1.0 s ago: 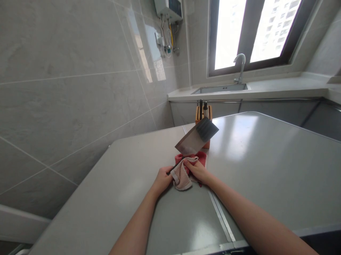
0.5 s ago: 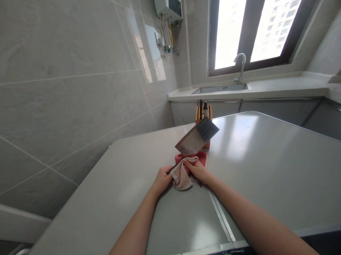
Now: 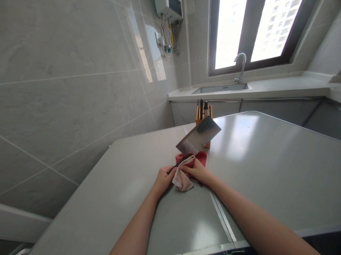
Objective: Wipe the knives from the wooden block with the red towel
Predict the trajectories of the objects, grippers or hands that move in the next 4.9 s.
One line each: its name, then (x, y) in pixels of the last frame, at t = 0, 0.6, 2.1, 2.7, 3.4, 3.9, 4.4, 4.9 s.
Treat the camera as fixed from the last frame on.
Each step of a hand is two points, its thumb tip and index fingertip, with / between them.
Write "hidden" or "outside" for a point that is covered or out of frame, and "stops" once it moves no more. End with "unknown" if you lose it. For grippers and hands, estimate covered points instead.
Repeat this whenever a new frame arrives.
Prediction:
right hand: (181, 167)/(180, 163) (180, 169)/(179, 165) (181, 168)/(180, 167) (180, 171)/(181, 170) (178, 177)/(176, 164) (180, 168)/(182, 164) (181, 166)/(186, 165) (181, 173)/(179, 165)

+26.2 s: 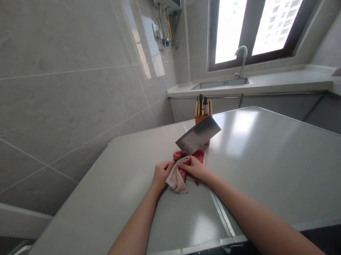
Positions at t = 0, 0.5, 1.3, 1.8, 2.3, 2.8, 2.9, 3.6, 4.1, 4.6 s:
steel cleaver with black handle: (196, 138) (196, 138) (196, 138) (196, 138) (196, 138) (196, 138) (195, 138) (195, 138) (190, 135) (194, 134)
red towel with pale underside: (183, 171) (183, 171) (183, 171) (182, 170) (182, 171) (182, 171) (182, 170) (182, 170) (183, 169) (189, 163)
right hand: (178, 164)/(178, 162) (178, 164)/(178, 163) (179, 164)/(179, 164) (178, 164)/(179, 164) (178, 164)/(179, 164) (178, 164)/(178, 164) (178, 164)/(179, 164) (179, 163)/(178, 162) (182, 157)/(182, 162) (198, 146)/(193, 149)

